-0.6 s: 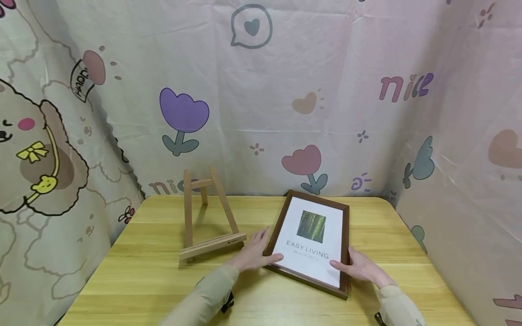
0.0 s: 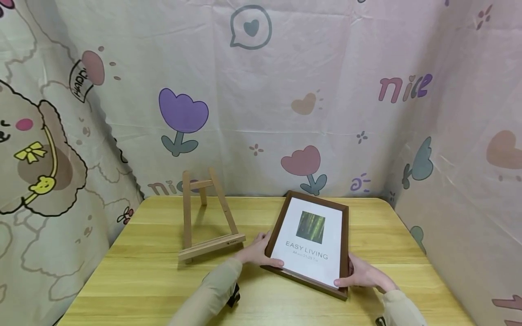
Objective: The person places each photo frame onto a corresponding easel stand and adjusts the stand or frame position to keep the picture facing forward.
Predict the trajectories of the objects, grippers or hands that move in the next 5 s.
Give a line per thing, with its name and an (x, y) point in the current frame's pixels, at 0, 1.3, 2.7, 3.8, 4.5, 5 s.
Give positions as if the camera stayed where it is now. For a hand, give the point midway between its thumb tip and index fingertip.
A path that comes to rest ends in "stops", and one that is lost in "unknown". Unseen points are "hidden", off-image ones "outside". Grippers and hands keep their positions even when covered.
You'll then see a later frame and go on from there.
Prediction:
brown wooden photo frame: (308, 243) (308, 242) (310, 228) (311, 215) (311, 206) (308, 199)
left hand: (272, 249) (271, 254) (273, 247) (271, 241) (271, 236) (269, 231)
right hand: (333, 271) (337, 272) (342, 266) (339, 255) (342, 248) (339, 243)

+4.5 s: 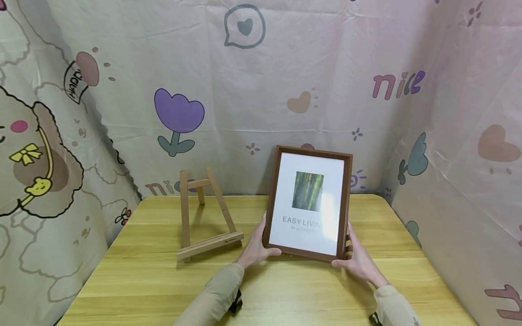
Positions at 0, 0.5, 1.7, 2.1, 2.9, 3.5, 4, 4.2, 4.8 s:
brown wooden photo frame: (308, 204) (305, 197) (289, 185) (281, 184) (260, 183) (244, 179) (233, 179) (227, 180) (215, 184)
left hand: (269, 233) (266, 228) (250, 223) (244, 223) (225, 224) (209, 223) (199, 224) (195, 225) (182, 230)
right hand: (338, 244) (336, 239) (318, 227) (312, 225) (295, 220) (279, 215) (270, 213) (266, 213) (255, 215)

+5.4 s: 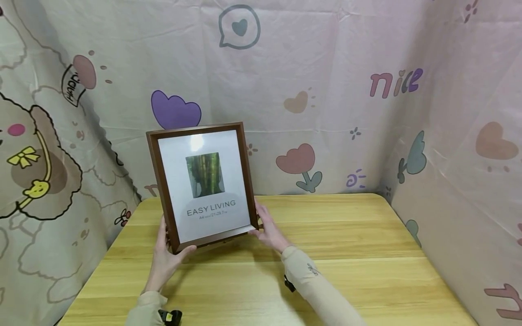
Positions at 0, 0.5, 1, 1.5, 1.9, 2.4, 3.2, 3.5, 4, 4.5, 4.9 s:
brown wooden photo frame: (205, 187) (199, 189) (197, 190) (195, 190) (194, 191) (193, 191) (196, 190) (199, 189) (206, 188) (212, 187) (216, 185)
light wooden easel stand: (210, 246) (210, 246) (210, 246) (210, 246) (210, 246) (210, 246) (210, 245) (213, 244) (219, 243) (224, 241) (227, 240)
left hand: (172, 232) (167, 234) (165, 234) (167, 236) (164, 236) (165, 239) (172, 240) (170, 234) (175, 232) (181, 230) (184, 229)
right hand: (244, 215) (240, 216) (238, 216) (234, 221) (232, 221) (232, 222) (235, 221) (237, 220) (243, 218) (248, 218) (252, 218)

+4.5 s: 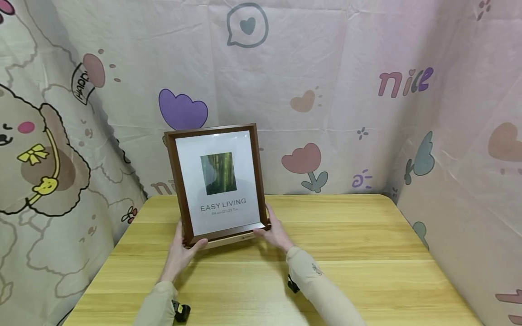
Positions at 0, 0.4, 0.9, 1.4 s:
brown wooden photo frame: (218, 186) (222, 184) (227, 185) (233, 184)
light wooden easel stand: (229, 240) (232, 240) (236, 239) (241, 239)
left hand: (186, 228) (190, 228) (194, 228) (200, 226)
right hand: (254, 217) (257, 217) (262, 218) (267, 218)

